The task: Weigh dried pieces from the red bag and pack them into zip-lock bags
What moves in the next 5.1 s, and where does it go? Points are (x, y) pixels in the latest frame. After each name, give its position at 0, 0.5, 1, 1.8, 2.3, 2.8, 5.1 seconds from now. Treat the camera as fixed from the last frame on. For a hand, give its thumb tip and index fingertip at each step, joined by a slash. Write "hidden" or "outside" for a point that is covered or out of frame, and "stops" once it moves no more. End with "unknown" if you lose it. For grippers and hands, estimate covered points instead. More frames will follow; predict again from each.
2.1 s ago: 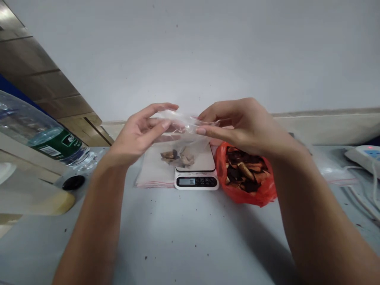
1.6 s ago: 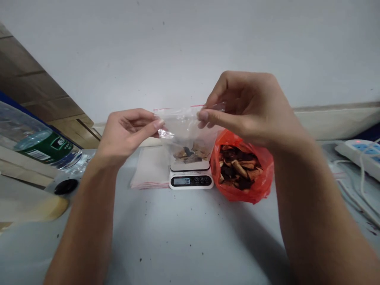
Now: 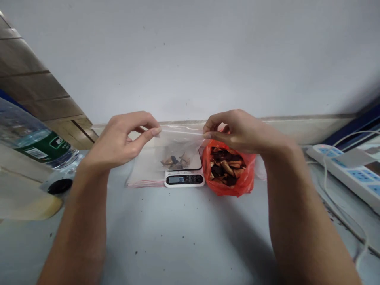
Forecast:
clear zip-lock bag: (180, 148) (225, 158) (268, 148) (273, 158) stops
handful of dried brown pieces: hidden hidden hidden hidden hidden (217, 164) (182, 161)
left hand: (161, 131)/(158, 137) (235, 131)/(231, 134) (221, 159)/(218, 169) (209, 182)/(209, 180) unknown
right hand: (205, 136)/(207, 141) (221, 152)/(215, 160) (264, 150)/(249, 134) (238, 155)/(241, 152) (222, 175)/(218, 168) (222, 175)/(211, 169) (219, 156)/(227, 160)

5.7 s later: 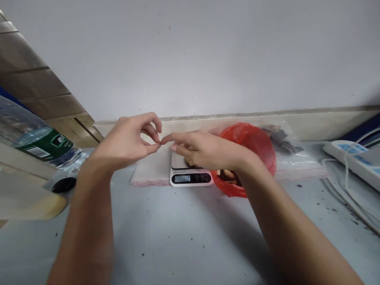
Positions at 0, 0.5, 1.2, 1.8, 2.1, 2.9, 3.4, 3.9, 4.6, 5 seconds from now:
clear zip-lock bag: (156, 154) (178, 147) (156, 159) (160, 162) (160, 161) (151, 159) (156, 161) (164, 154) (173, 142) (181, 146)
handful of dried brown pieces: (190, 162) (190, 162) (187, 153) (187, 149) (180, 136) (139, 169) (146, 175) (157, 169) (166, 160) (180, 161)
left hand: (160, 144)/(157, 137) (178, 139)/(173, 108) (166, 168)/(166, 144) (172, 172)/(171, 150) (184, 166)/(177, 147) (169, 157)/(164, 144) (177, 165)/(169, 152) (183, 158)/(178, 133) (178, 124)/(177, 124) (176, 122)/(170, 130)
right hand: (173, 145)/(164, 148) (182, 142)/(176, 142) (184, 156)/(183, 140) (193, 151)/(190, 153) (175, 143)/(175, 144) (174, 154)/(170, 145) (195, 153)/(183, 153) (192, 132)/(175, 135) (183, 143)/(202, 139) (193, 131)/(206, 130)

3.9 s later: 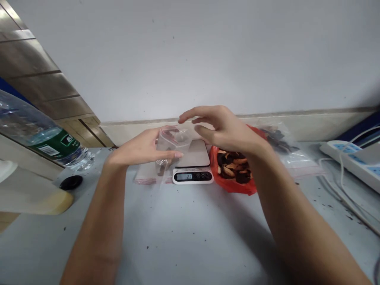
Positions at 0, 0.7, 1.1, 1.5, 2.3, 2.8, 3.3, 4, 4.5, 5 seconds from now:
clear zip-lock bag: (168, 152) (176, 139) (182, 145) (197, 147) (199, 149) (203, 150) (202, 148) (203, 147) hidden (338, 134)
handful of dried brown pieces: (161, 165) (172, 155) (184, 155) (190, 155) (193, 160) (194, 159) (191, 159) (193, 157) (207, 150) (291, 120)
left hand: (186, 155)/(181, 133) (182, 123)/(180, 124) (180, 121)/(174, 129) (187, 127)/(184, 130) (189, 126)/(187, 135) (190, 127)/(187, 137) (185, 124)/(184, 135) (198, 137)/(192, 136) (216, 153)/(207, 131) (240, 158)/(238, 157)
right hand: (194, 131)/(178, 134) (186, 140)/(203, 137) (195, 130)/(207, 129) (188, 131)/(199, 132) (190, 134)/(205, 136) (195, 134)/(212, 136) (200, 133)/(212, 135) (194, 131)/(210, 135) (229, 141)/(224, 138) (293, 141)/(272, 121)

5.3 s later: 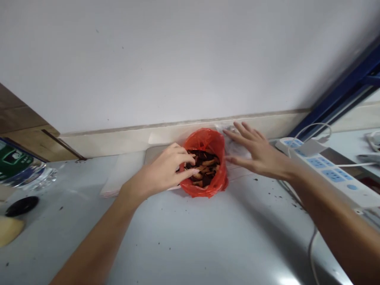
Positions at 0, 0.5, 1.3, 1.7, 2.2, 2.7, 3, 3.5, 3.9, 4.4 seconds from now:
handful of dried brown pieces: (238, 129) (231, 136) stops
handful of dried brown pieces: hidden hidden (196, 160) (192, 153) (152, 162) stops
left hand: (199, 171)/(193, 175) (177, 167)/(177, 175) (172, 167)/(172, 174) (157, 164)/(160, 162) (130, 172)/(139, 161) (132, 173)/(141, 161) (133, 173)/(141, 162) (121, 195)/(130, 182) (118, 191)/(127, 186) (119, 187)/(127, 187)
right hand: (222, 156)/(217, 134) (194, 178)/(188, 164) (197, 166)/(194, 167) (188, 161)/(188, 160) (155, 165)/(152, 162) (163, 151)/(159, 159) (164, 148)/(158, 152) (164, 142)/(162, 145) (195, 157)/(190, 161) (177, 167)/(169, 159)

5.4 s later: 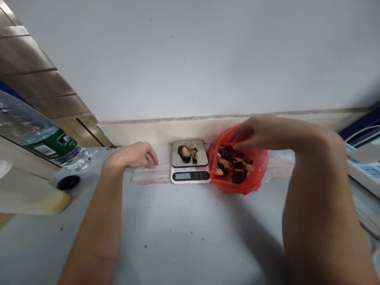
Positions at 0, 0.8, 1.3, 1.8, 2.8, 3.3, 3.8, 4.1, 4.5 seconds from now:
clear zip-lock bag: (152, 165) (154, 156) (156, 158) (156, 158) (172, 143) (179, 141) (175, 138) (173, 138) (160, 145)
left hand: (151, 168)/(155, 169) (166, 155)/(161, 151) (164, 160)/(164, 158) (168, 160)/(164, 156) (172, 128)/(166, 128) (178, 125)/(171, 125) (186, 157)/(180, 111) (182, 154)/(180, 117) (170, 156)/(164, 129)
right hand: (238, 146)/(228, 149) (233, 158)/(236, 161) (228, 159)/(234, 157) (211, 154)/(210, 149) (174, 142)/(164, 141) (179, 142)/(171, 137) (180, 138)/(171, 134) (179, 136)/(171, 137) (182, 154)/(186, 135)

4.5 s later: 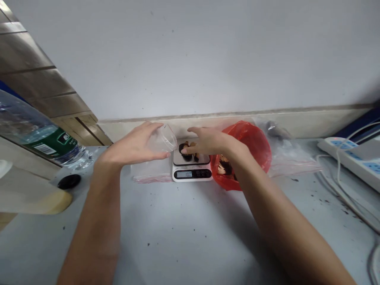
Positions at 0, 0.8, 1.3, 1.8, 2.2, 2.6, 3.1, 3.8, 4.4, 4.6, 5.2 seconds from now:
clear zip-lock bag: (161, 142) (165, 147) (167, 151) (173, 151) (166, 153) (165, 145) (159, 139) (175, 148) (173, 147) (171, 145) (185, 141)
handful of dried brown pieces: (189, 151) (189, 149) (189, 148) (186, 135) (173, 140) (172, 146) (160, 143) hidden hidden hidden (182, 154)
small dark dried piece: hidden hidden hidden hidden (196, 148) (196, 148) (196, 148) (196, 148) (198, 148) (182, 139) hidden
left hand: (172, 154)/(165, 126) (175, 158)/(170, 135) (176, 163)/(172, 140) (184, 162)/(179, 140) (184, 153)/(180, 133) (178, 140)/(177, 113) (171, 131)/(160, 107) (180, 154)/(177, 131) (178, 155)/(176, 132) (178, 153)/(175, 129) (171, 120)/(167, 119)
right hand: (184, 152)/(187, 133) (186, 159)/(185, 151) (196, 157)/(190, 153) (187, 144)/(186, 141) (177, 142)/(173, 126) (182, 137)/(186, 138) (195, 138)/(190, 136) (201, 158)/(191, 153) (202, 158)/(200, 158) (182, 144)/(181, 144) (182, 127)/(205, 124)

